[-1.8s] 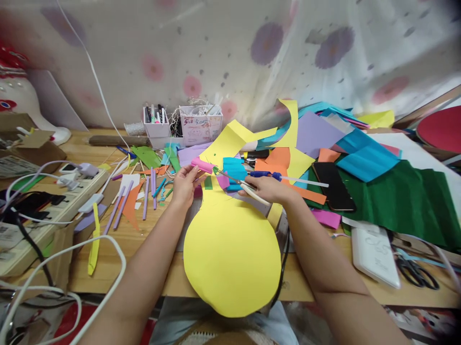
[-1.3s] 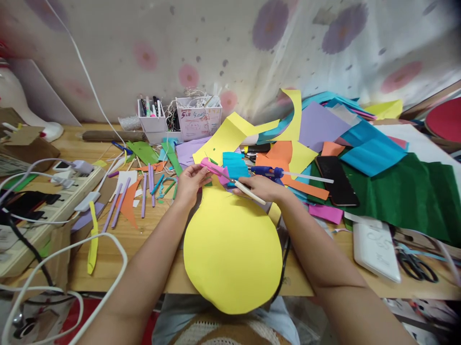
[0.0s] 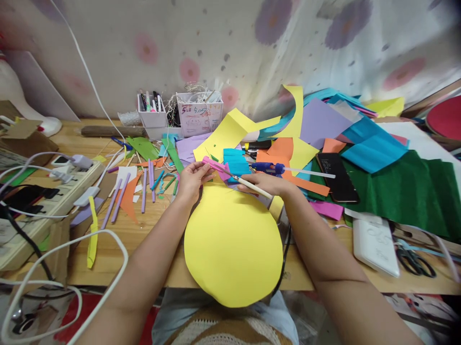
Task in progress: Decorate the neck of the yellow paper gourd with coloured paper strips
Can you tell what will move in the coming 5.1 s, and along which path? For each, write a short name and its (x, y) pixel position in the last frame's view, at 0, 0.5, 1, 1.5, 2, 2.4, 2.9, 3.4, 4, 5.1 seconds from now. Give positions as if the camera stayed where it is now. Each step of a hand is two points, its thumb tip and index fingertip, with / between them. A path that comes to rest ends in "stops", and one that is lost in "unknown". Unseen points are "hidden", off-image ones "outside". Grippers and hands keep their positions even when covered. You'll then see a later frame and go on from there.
pink paper piece: (214, 165) (214, 165) (214, 165) (215, 166) (216, 167) (219, 169) (221, 171) (222, 172) (223, 172) (227, 175)
left hand: (211, 164)/(208, 165) (212, 164)/(208, 165) (212, 164)/(207, 165) (212, 164)/(208, 165) (212, 166)/(208, 165) (212, 166)/(208, 165) (216, 167)/(209, 164) (215, 166)/(203, 167) (217, 168)/(204, 167) (220, 167)/(217, 165)
right hand: (236, 188)/(246, 192) (237, 189)/(246, 193) (238, 189)/(248, 193) (237, 189)/(250, 193) (237, 188)/(253, 190) (238, 189)/(249, 189) (235, 188)/(244, 188) (232, 186)/(245, 188) (233, 187)/(246, 187) (234, 187)/(243, 183)

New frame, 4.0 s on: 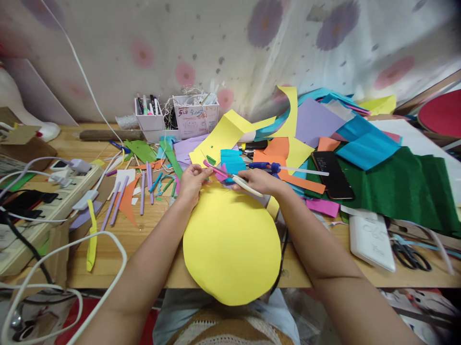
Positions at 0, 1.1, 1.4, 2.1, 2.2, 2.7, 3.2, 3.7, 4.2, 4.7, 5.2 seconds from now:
white-handled scissors: (233, 177) (233, 175) (233, 174) (232, 176) (232, 176) (239, 163) (232, 173) (231, 174) stops
left hand: (214, 169)/(201, 168) (217, 168)/(214, 166) (219, 172)/(218, 170) (218, 172)/(218, 172) (218, 172)/(218, 172) (213, 166)/(207, 165) (204, 167)/(200, 165) (220, 173)/(219, 171) (219, 171)/(214, 168) stops
right hand: (230, 187)/(243, 187) (231, 187)/(241, 183) (230, 184)/(240, 179) (229, 182)/(240, 179) (229, 182)/(241, 179) (234, 172)/(244, 174) (230, 183)/(238, 177) (229, 183)/(238, 179) stops

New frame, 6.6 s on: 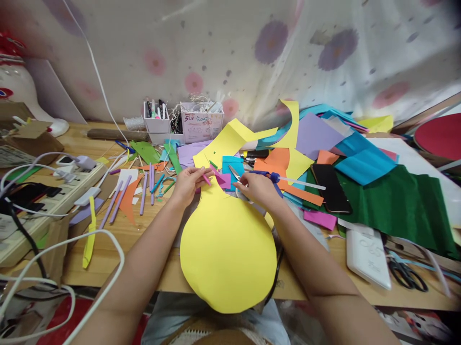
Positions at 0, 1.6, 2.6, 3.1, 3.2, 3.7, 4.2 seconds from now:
white-handled scissors: (238, 179) hidden hidden hidden hidden (245, 194) (245, 194)
yellow paper gourd: (228, 247) (224, 247) (221, 272) stops
thin pink paper strip: (207, 177) hidden (222, 184) (223, 181) (224, 178) (221, 181) hidden
right hand: (234, 183)/(240, 185) (225, 188)/(231, 193) (230, 187)/(230, 185) (230, 182)/(231, 183) (232, 180)/(232, 181) (227, 182)/(228, 183) (232, 189)/(232, 190)

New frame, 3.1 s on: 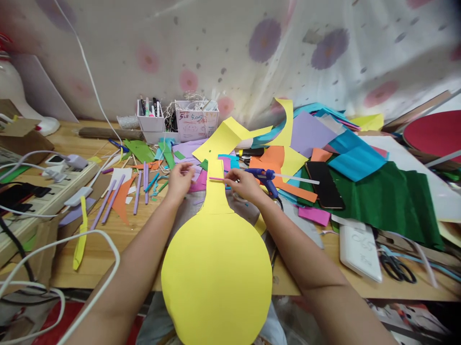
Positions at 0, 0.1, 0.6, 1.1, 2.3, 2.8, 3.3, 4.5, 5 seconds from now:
brown pencil: hidden hidden hidden hidden hidden hidden (232, 129) (242, 155) hidden
light green paper scrap: (140, 150) (140, 150) (140, 150) (140, 150) (140, 150) (140, 150) (140, 150) (140, 150) (118, 126)
left hand: (196, 168)/(194, 167) (187, 161)/(185, 164) (193, 163)/(188, 170) (199, 179)/(200, 178) (174, 188)/(169, 189) (172, 186)/(164, 190) (175, 171)/(174, 180) (142, 163)/(129, 167) (131, 140)/(126, 142)
right hand: (225, 180)/(226, 181) (227, 178)/(227, 179) (222, 180)/(223, 182) (227, 187)/(227, 189) (240, 164)/(238, 162) unknown

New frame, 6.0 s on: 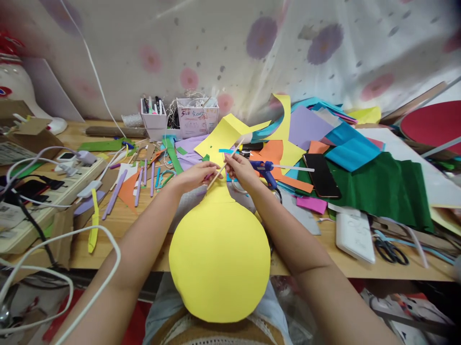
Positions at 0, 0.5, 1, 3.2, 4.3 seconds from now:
white-handled scissors: (239, 179) (239, 179) (239, 179) (239, 179) (260, 182)
thin pink paper strip: hidden hidden hidden (220, 168) (208, 175)
wooden stick with lilac paper: (225, 163) (225, 166) (226, 165) (237, 171) hidden
left hand: (220, 171)/(219, 170) (218, 174)/(223, 175) (219, 176)/(223, 179) (223, 170)/(221, 166) (212, 177)/(208, 173)
right hand: (223, 153)/(226, 162) (223, 155)/(225, 164) (225, 154)/(226, 163) (232, 157)/(235, 167) (259, 184)/(278, 186)

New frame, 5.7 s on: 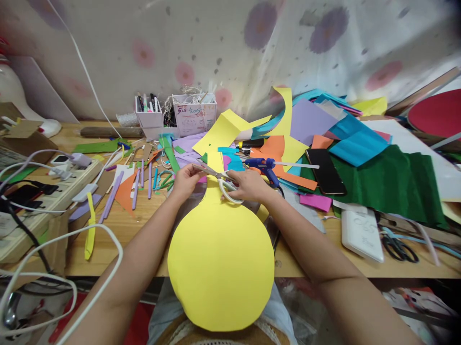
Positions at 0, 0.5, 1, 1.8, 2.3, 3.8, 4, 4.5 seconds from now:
white-handled scissors: (222, 179) (224, 178) (226, 178) (231, 167) (228, 176) (232, 168) (238, 165) (233, 171)
thin pink paper strip: (203, 172) (204, 170) (204, 169) (193, 166) (206, 169) stops
left hand: (208, 172)/(205, 170) (209, 173)/(208, 171) (208, 172)/(207, 171) (192, 159)/(189, 161) (207, 173)/(202, 169) (208, 171)/(203, 168) (208, 170)/(205, 170) (206, 166)/(207, 171)
right hand: (223, 194)/(229, 183) (226, 191)/(234, 183) (228, 188)/(235, 182) (229, 177)/(238, 175) (228, 187)/(234, 181) (230, 177)/(239, 176) (235, 175)/(245, 175) (231, 184)/(241, 180)

